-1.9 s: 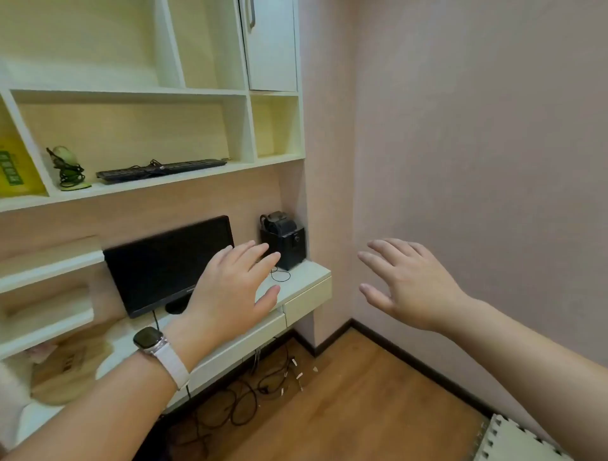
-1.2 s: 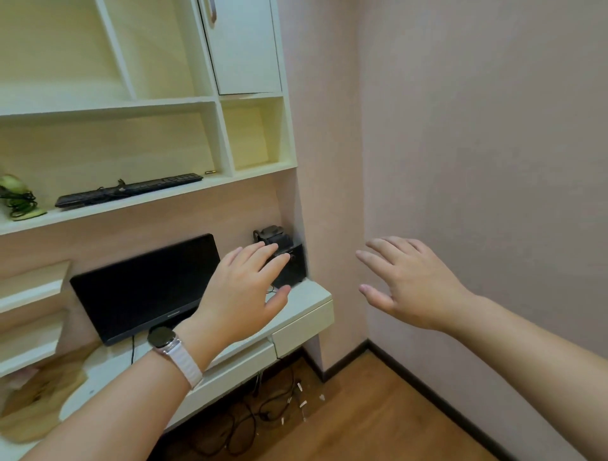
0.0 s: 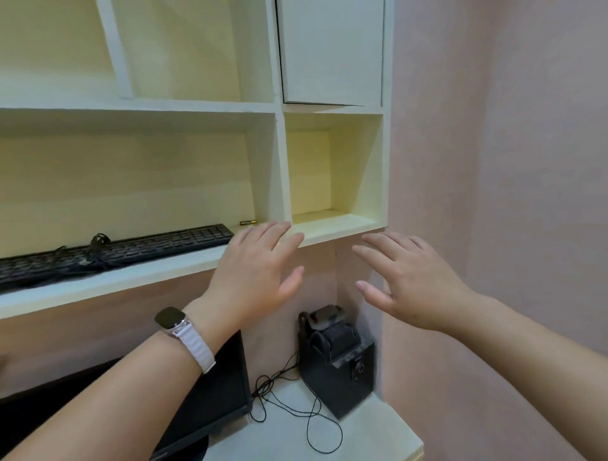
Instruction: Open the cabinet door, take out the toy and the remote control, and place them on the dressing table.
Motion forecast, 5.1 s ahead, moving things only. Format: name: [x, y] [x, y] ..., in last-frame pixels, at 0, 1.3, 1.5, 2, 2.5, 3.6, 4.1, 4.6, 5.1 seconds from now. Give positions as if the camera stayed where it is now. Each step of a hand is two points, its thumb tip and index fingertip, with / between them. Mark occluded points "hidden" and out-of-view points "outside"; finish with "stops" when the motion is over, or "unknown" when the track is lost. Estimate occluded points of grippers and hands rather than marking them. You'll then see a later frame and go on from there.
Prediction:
white cabinet door: [333, 50] [333, 50] [340, 13] outside outside outside [448, 1] stops
white and purple toy bubble gun: hidden hidden hidden hidden hidden [322, 75] [322, 75] [299, 73] [300, 67]
left hand: [297, 268]/[292, 240] [283, 137]/[280, 108] [284, 137]/[281, 107] [283, 136]/[279, 108] [283, 139]/[274, 112] [297, 126]/[283, 97] [317, 88]/[301, 84] [308, 93]/[289, 85] [315, 82]/[296, 79]
right hand: [360, 280]/[360, 251] [292, 106]/[279, 82] [292, 106]/[282, 84] [299, 94]/[297, 82] [340, 82]/[335, 64] [451, 84]/[459, 73] [334, 79]/[331, 52] [294, 86]/[298, 67] [294, 77]/[300, 60]

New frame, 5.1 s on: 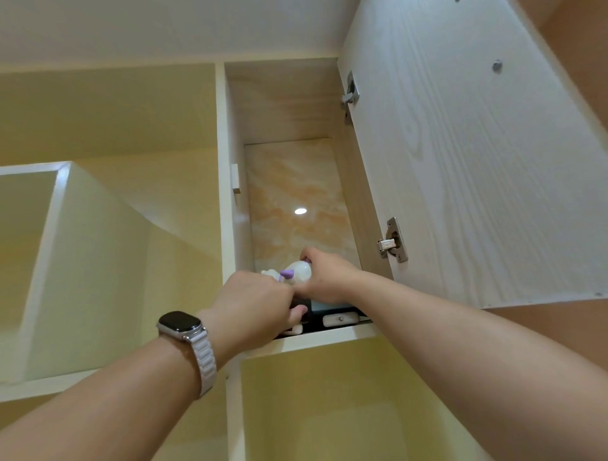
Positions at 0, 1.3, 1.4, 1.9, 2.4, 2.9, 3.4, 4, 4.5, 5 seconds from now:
white and purple toy bubble gun: [299, 274] [372, 257] [382, 279] outside hidden hidden hidden hidden hidden hidden
black remote control: [300, 304] [239, 329] [239, 340] outside hidden hidden hidden hidden hidden hidden
left hand: [306, 297]/[281, 296] [223, 309]/[207, 333] [219, 330]/[211, 353] outside unknown
right hand: [285, 290]/[301, 266] [371, 283]/[417, 251] [393, 311]/[439, 277] outside unknown

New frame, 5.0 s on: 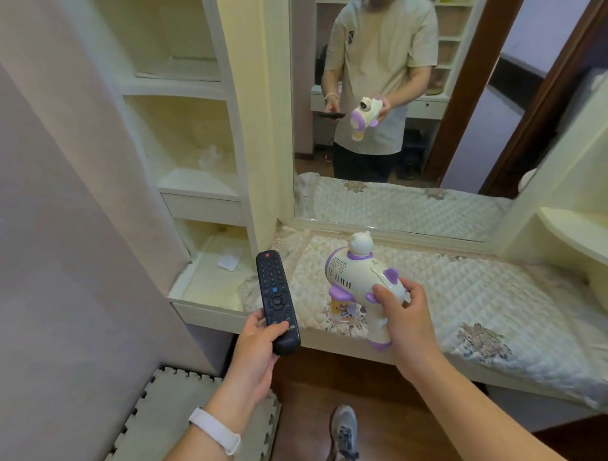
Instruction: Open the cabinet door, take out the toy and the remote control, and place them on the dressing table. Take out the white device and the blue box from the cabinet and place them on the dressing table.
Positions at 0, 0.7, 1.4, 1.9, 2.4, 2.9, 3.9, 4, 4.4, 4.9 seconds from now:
white and purple toy bubble gun: [363, 278] [345, 235] [337, 241] [332, 239] [334, 232] [334, 232] hidden hidden hidden hidden
black remote control: [277, 301] [293, 251] [298, 247] [296, 240] [297, 243] [297, 243] hidden hidden hidden hidden
left hand: [287, 324]/[280, 305] [298, 260]/[292, 254] [296, 255]/[295, 249] [292, 254]/[296, 245] [300, 249]/[294, 240] [322, 259]/[311, 248] unknown
right hand: [376, 284]/[391, 276] [355, 230]/[361, 237] [342, 248]/[339, 251] [339, 249]/[340, 253] [341, 239]/[345, 235] [347, 251]/[341, 244] outside unknown

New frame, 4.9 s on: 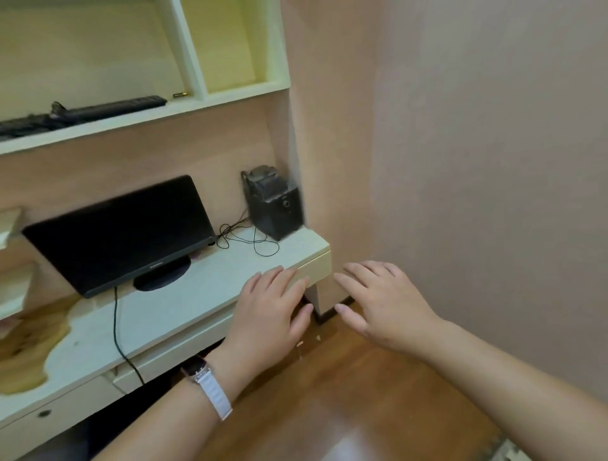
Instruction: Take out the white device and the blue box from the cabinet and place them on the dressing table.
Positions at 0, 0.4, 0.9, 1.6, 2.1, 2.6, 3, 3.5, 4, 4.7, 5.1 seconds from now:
white power bank: hidden outside outside outside outside outside outside outside outside outside [186, 14]
light blue box: hidden outside outside outside outside outside outside outside outside outside [233, 6]
left hand: [307, 307]/[303, 282] [287, 232]/[281, 216] [231, 179]/[229, 167] [204, 84]/[203, 74] outside outside outside outside outside outside [191, 24]/[186, 21]
right hand: [340, 306]/[342, 282] [318, 229]/[316, 212] [257, 173]/[261, 163] [238, 79]/[246, 71] outside outside outside outside outside outside [238, 33]/[238, 21]

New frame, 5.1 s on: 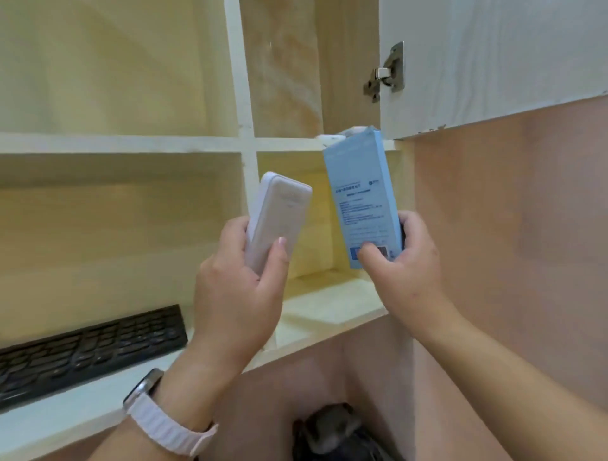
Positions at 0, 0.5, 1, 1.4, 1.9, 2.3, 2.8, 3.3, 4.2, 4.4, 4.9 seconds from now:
white power bank: [277, 223] [393, 454] hidden hidden hidden hidden hidden hidden hidden hidden hidden
light blue box: [362, 199] [569, 457] hidden hidden hidden hidden hidden hidden hidden hidden hidden
left hand: [280, 239]/[269, 229] [408, 438]/[399, 431] unknown
right hand: [366, 244]/[376, 228] outside unknown

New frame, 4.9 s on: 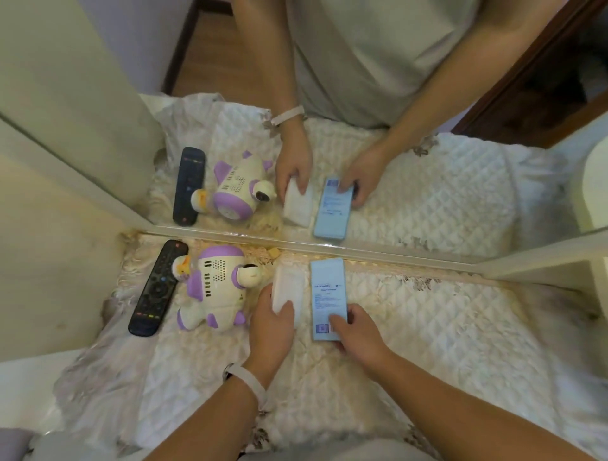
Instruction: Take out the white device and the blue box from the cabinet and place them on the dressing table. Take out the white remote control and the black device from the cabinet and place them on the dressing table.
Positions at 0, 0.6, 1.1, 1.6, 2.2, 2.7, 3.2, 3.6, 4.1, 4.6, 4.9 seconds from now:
left hand: [288, 302]/[280, 285] [299, 329]/[283, 303] [295, 446]/[268, 409] outside unknown
right hand: [331, 314]/[334, 312] [349, 326]/[355, 314] [340, 413]/[326, 366] outside unknown

